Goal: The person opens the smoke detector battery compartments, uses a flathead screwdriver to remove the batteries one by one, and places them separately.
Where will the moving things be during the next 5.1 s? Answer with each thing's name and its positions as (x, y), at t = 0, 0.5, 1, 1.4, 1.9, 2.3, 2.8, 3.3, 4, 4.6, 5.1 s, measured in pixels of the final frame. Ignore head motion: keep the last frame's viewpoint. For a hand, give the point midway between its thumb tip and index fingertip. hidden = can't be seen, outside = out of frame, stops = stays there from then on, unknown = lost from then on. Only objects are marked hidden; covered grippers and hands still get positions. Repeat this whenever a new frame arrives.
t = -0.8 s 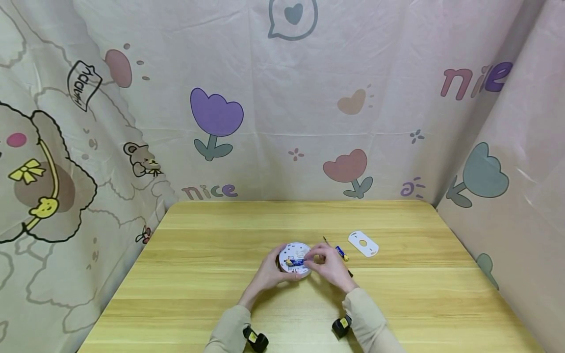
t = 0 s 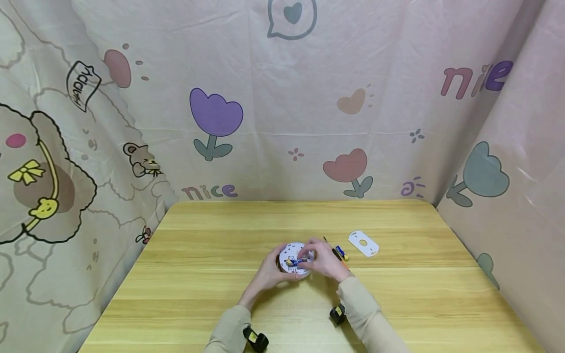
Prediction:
blue and yellow battery: (296, 262) (296, 262) (295, 262) (295, 262) (295, 259) (299, 252) (301, 246) (305, 246) (323, 241) (338, 238) (346, 240)
right hand: (292, 267) (291, 267) (289, 268) (288, 268) (292, 264) (295, 258) (298, 252) (305, 250) (323, 246) (339, 244) (345, 246)

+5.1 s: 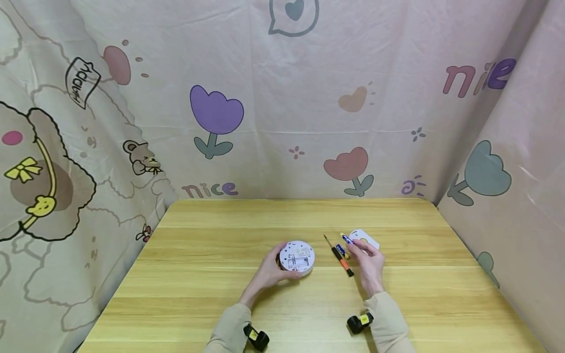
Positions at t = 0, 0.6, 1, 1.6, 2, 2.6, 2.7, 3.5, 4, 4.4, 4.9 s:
blue and yellow battery: (347, 239) (350, 247) (349, 248) stops
right hand: (346, 245) (347, 251) (349, 253) (348, 255) (348, 256) (349, 257) (349, 257) (359, 251) (369, 249) stops

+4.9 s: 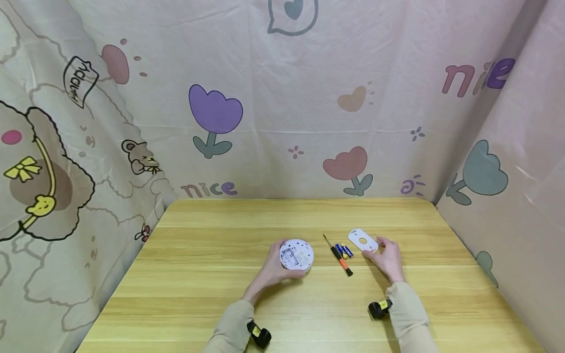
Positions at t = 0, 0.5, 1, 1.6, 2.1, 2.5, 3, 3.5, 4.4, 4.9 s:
white oval cover plate: (363, 240) (362, 241) (364, 243) (367, 243) (371, 240) (365, 235) (348, 235) (327, 240) (307, 249) (299, 254)
right hand: (368, 248) (367, 249) (366, 253) (369, 252) (373, 247) (368, 243) (350, 244) (329, 249) (308, 257) (302, 261)

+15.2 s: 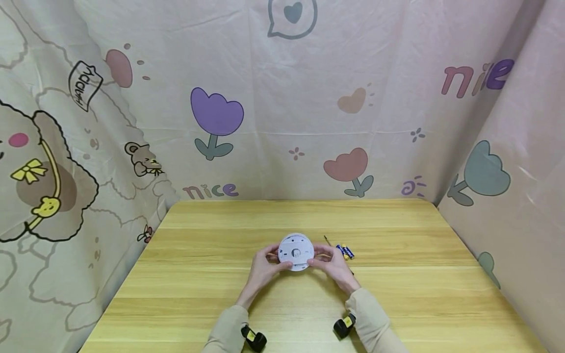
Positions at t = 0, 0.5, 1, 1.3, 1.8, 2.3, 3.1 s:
round white smoke detector: (296, 252) (296, 250) (297, 249) (298, 250) (297, 257) (298, 261) (297, 265)

